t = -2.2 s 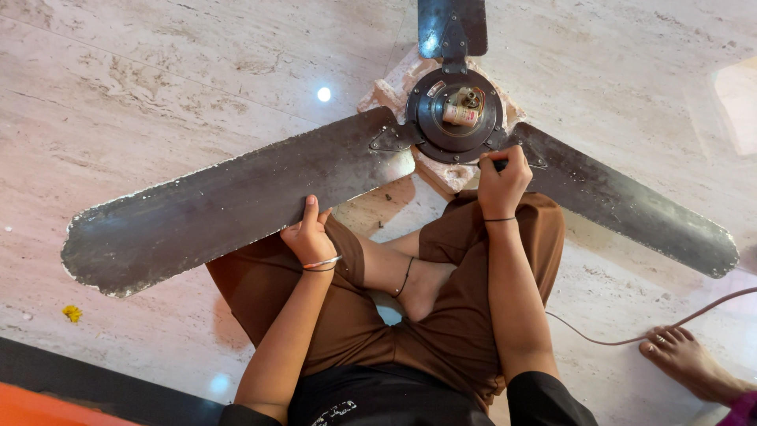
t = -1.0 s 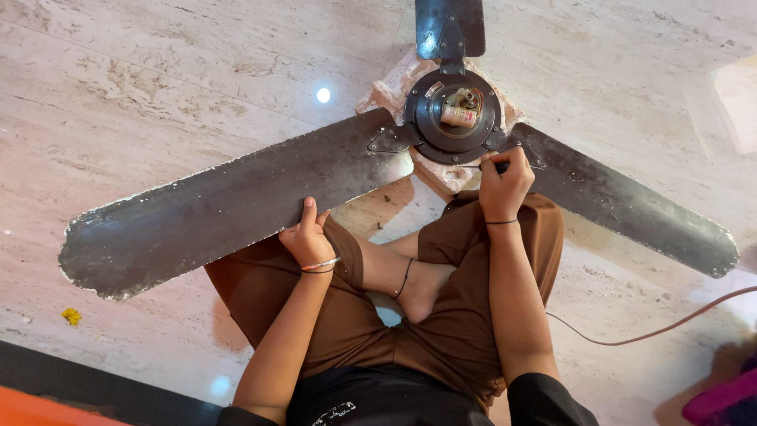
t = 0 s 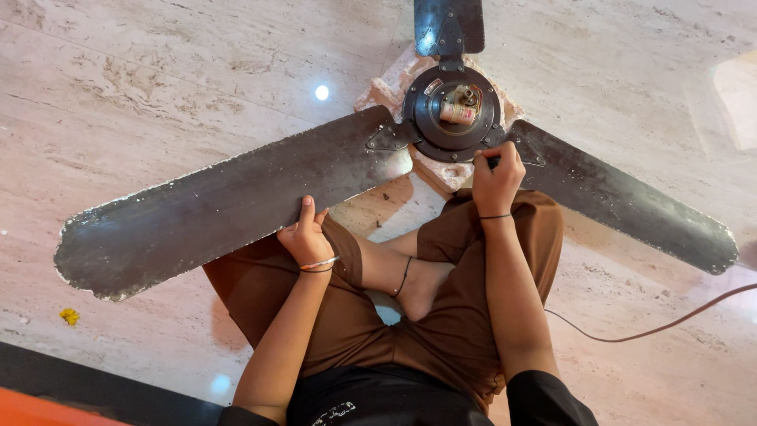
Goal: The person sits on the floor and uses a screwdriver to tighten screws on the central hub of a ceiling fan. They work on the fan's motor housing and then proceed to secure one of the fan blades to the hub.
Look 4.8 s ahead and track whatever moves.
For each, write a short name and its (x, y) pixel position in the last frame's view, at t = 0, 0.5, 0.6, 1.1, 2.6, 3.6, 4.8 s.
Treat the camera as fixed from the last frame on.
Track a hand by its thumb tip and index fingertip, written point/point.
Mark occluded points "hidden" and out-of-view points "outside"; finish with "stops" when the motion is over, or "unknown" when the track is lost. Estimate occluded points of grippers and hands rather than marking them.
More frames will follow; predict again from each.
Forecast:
black-handled screwdriver: (492, 161) (499, 163) (495, 164) (496, 167) (491, 164) (486, 161) (392, 204)
right hand: (480, 152)/(490, 157) (484, 153)/(495, 159) (481, 153)/(491, 159) (482, 157)/(490, 161) (485, 160)/(490, 161) (471, 158)/(482, 153) (389, 216)/(381, 201)

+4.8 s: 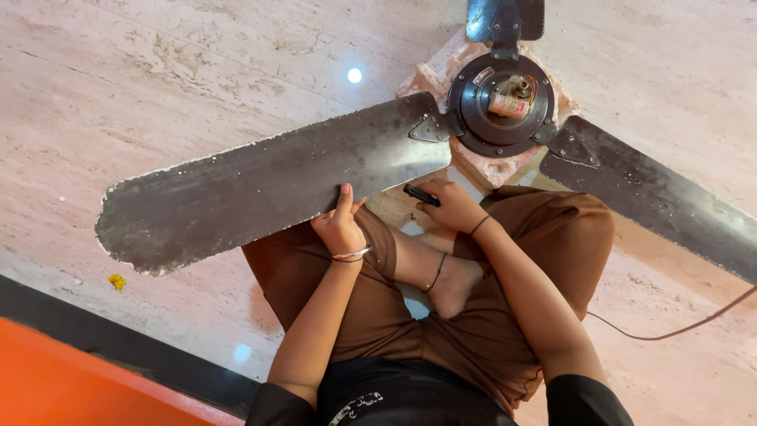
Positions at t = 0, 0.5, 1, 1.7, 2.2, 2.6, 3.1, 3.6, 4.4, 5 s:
dark fan blade with chipped edges: (274, 183) (282, 184) (278, 186) (287, 195) (313, 195) (317, 191) (316, 188) (314, 189) (314, 186) (319, 184)
black-handled screwdriver: (422, 195) (406, 197) (425, 196) (495, 119) (497, 119) (481, 124) (469, 128) (461, 124) (483, 120) (465, 158)
left hand: (345, 189)/(346, 190) (344, 186)/(347, 186) (350, 188)/(341, 183) (354, 199)/(341, 193) (353, 211)/(341, 203) (355, 207)/(345, 198) (354, 204)/(345, 196) (354, 206)/(347, 199) (365, 197)/(362, 189) (367, 196)/(362, 186)
right hand: (418, 208)/(412, 191) (422, 205)/(414, 193) (445, 203)/(440, 195) (490, 128)/(491, 114) (493, 128)/(490, 117) (483, 126)/(482, 119) (478, 132)/(471, 121) (456, 135)/(467, 120) (479, 120)/(481, 112) (469, 167)/(474, 167)

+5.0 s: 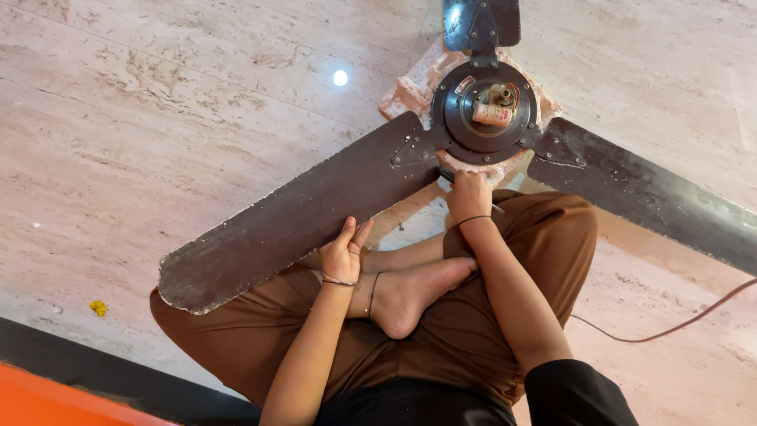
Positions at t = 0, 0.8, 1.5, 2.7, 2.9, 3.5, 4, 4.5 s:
dark fan blade with chipped edges: (302, 212) (306, 197) (317, 238) (321, 231) stops
black-handled screwdriver: (448, 175) (455, 165) (479, 141) (443, 146) (444, 144) (453, 142) (462, 140) (453, 147)
left hand: (351, 222)/(346, 211) (350, 211)/(349, 204) (375, 241)/(377, 237) (386, 233)/(392, 230) (383, 229)/(390, 227) (401, 237)/(407, 228) (397, 232)/(403, 226) (381, 225)/(391, 224)
right hand: (453, 184)/(458, 184) (447, 183)/(458, 181) (468, 141)/(472, 133) (452, 152)/(449, 131) (451, 148)/(450, 133) (454, 146)/(459, 135) (459, 139)/(463, 133) (447, 150)/(452, 137)

